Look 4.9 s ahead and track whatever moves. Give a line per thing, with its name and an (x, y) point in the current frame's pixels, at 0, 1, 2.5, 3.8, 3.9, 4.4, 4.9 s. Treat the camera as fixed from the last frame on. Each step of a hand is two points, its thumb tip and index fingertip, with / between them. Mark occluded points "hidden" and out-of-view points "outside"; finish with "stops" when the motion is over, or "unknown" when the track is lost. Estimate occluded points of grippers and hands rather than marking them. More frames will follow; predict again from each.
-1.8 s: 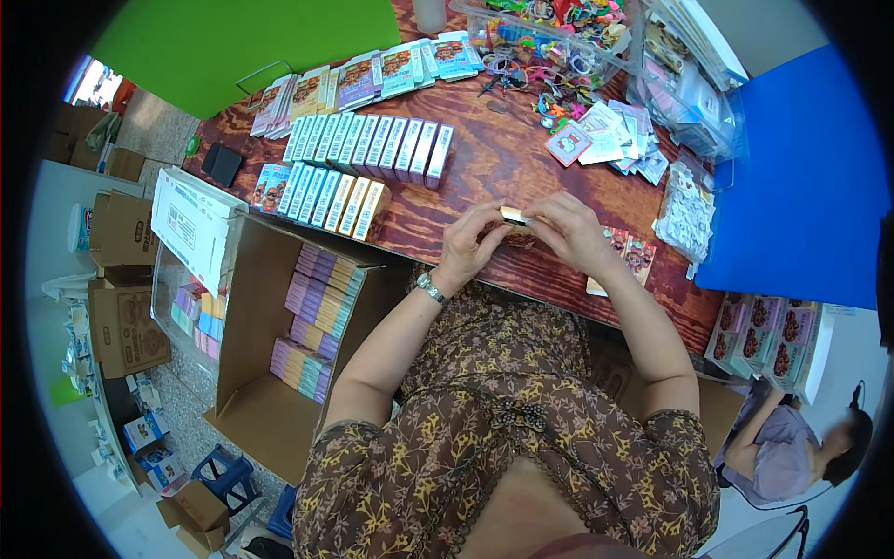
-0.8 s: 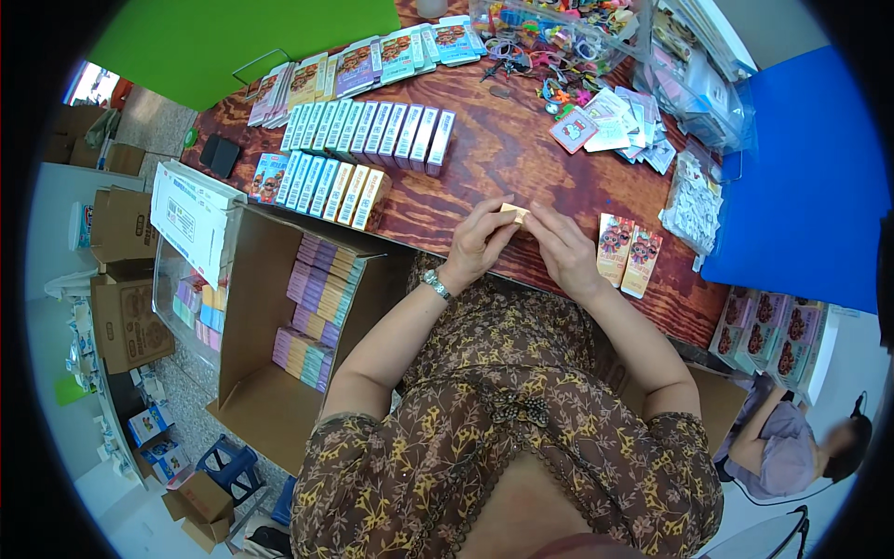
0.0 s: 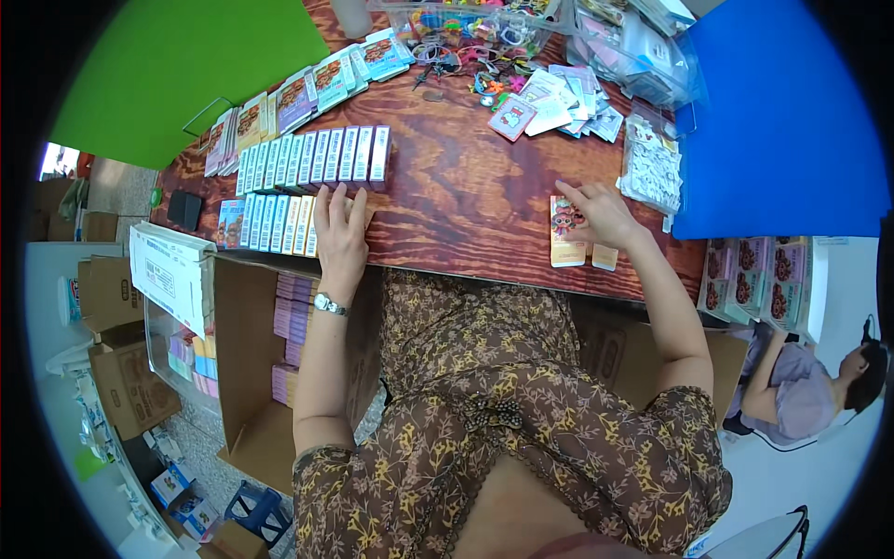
small orange carton: (567, 231) (466, 221) (463, 201) (453, 192) stops
pink cartoon card: (513, 117) (513, 117) (487, 164) hidden hidden hidden hidden
left hand: (349, 218)/(360, 189) (476, 258)/(430, 196) (489, 219)/(446, 191) (481, 218)/(442, 183) stops
right hand: (571, 233)/(560, 183) (488, 189)/(473, 185) (514, 165)/(515, 152) (491, 73)/(479, 65) (487, 70)/(477, 62) (434, 93)/(437, 84) (438, 104)/(448, 97)

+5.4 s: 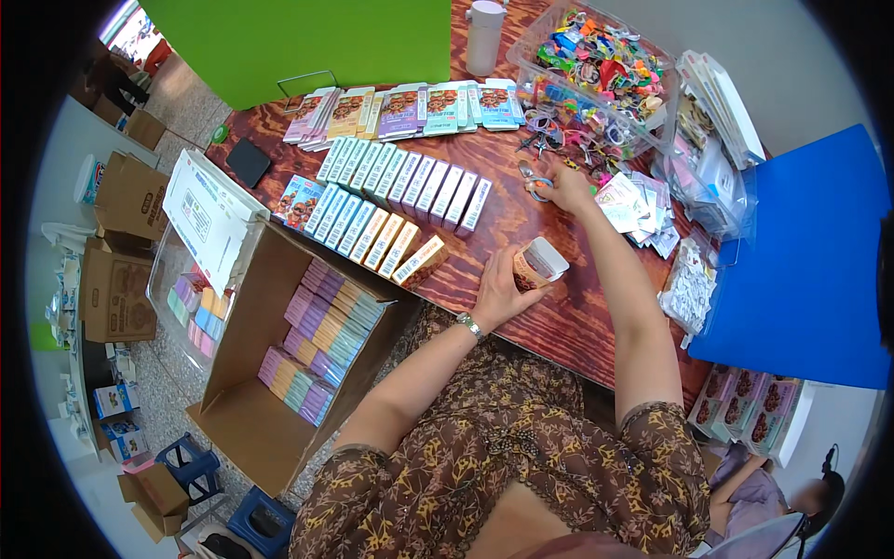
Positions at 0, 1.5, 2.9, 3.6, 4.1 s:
small orange carton: (536, 266) (526, 271) stops
small packet with red trinket: hidden hidden (669, 293) (696, 282) (695, 281)
right hand: (534, 190)/(548, 180) (671, 257)/(674, 249) (664, 300)/(671, 289) (688, 285)/(691, 283) (691, 285)/(695, 283)

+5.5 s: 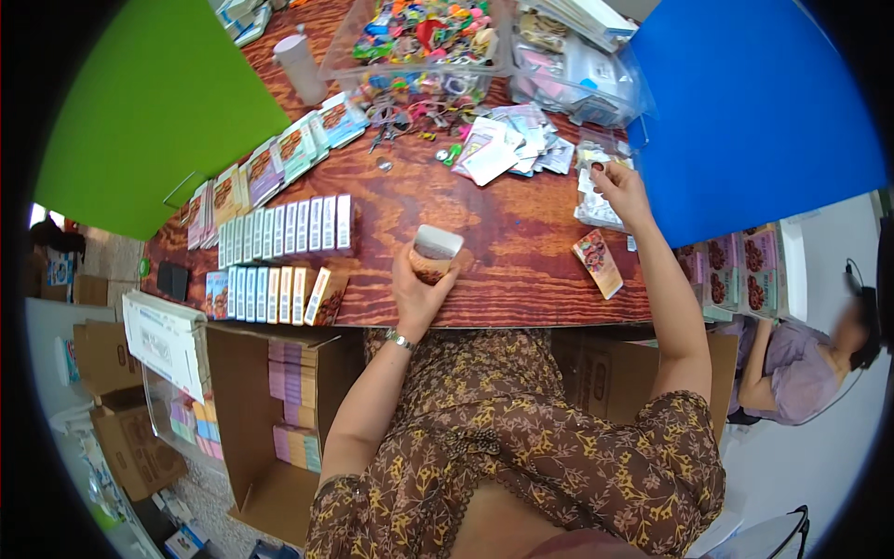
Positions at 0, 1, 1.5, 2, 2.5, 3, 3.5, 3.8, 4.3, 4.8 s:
small orange carton: (433, 256) (444, 254) (439, 255) (448, 273) (446, 277) (439, 278) (439, 278) (438, 281) (443, 280) (429, 274)
small packet with red trinket: (598, 169) (439, 243) hidden hidden hidden hidden hidden hidden hidden hidden
left hand: (455, 270)/(418, 242) (461, 268)/(412, 231) (466, 267)/(415, 241) (442, 289)/(432, 273) (436, 290)/(430, 278) (438, 290)/(426, 279) (438, 290)/(422, 279) (437, 291)/(426, 274) (436, 292)/(437, 279) (421, 288)/(414, 279)
right hand: (591, 172)/(594, 183) (455, 253)/(444, 235) (464, 261)/(454, 244) (468, 269)/(452, 259) (462, 271)/(450, 263) (455, 280)/(446, 269) (456, 280)/(443, 274) (459, 288)/(444, 282) (473, 284)/(451, 274) (482, 271)/(465, 259)

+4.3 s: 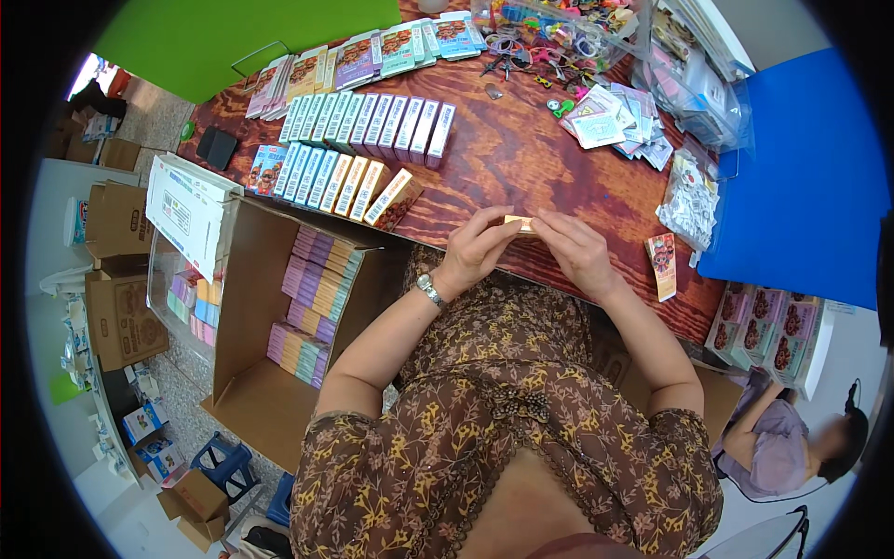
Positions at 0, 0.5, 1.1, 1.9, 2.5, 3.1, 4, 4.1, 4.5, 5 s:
small orange carton: (520, 225) (511, 214) (418, 207) (406, 206) stops
small orange carton: (662, 266) (662, 266) (663, 260) (575, 248) (533, 215) (528, 204) (508, 194) (512, 194) (522, 195) (510, 189)
white printed card: (598, 130) (598, 130) (598, 130) (598, 130) (600, 134) (598, 133) (581, 148) (568, 164) (536, 181) hidden
left hand: (510, 235)/(519, 221) (501, 226)/(499, 214) (411, 189)/(415, 176) (537, 252)/(560, 208) (534, 239)/(520, 199) (532, 228)/(509, 193) (522, 219)/(488, 185) (522, 218)/(491, 183) (527, 218)/(509, 176) (522, 213)/(492, 169)
right hand: (549, 240)/(536, 222) (563, 231)/(553, 212) (659, 279)/(669, 259) (573, 240)/(566, 218) (599, 149)/(623, 124) (602, 151)/(626, 139) (606, 160)/(613, 148) (605, 165)/(608, 152) (546, 195)/(535, 182) (565, 86)/(570, 79)

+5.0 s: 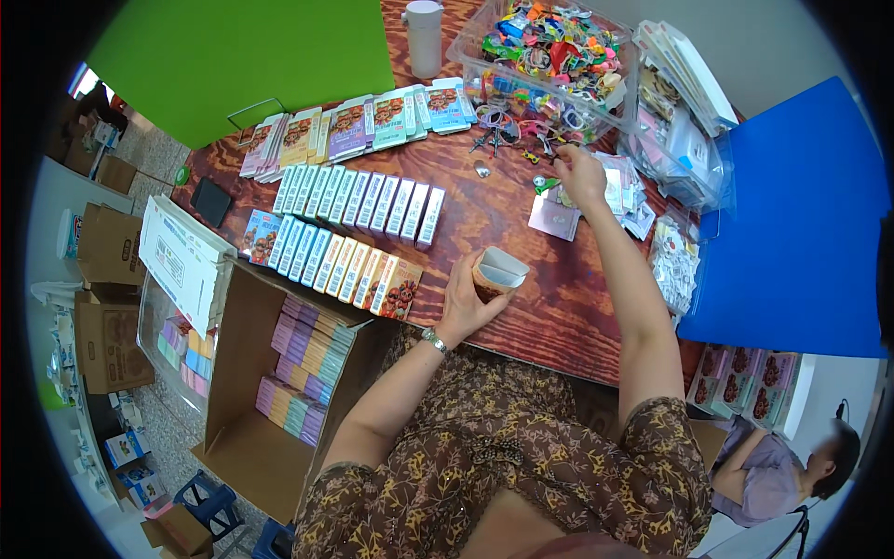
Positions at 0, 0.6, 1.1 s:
white hair tie: (557, 157) (551, 138) (532, 153)
right hand: (553, 160)/(558, 152) (559, 139)/(554, 127) (528, 151)/(539, 145)

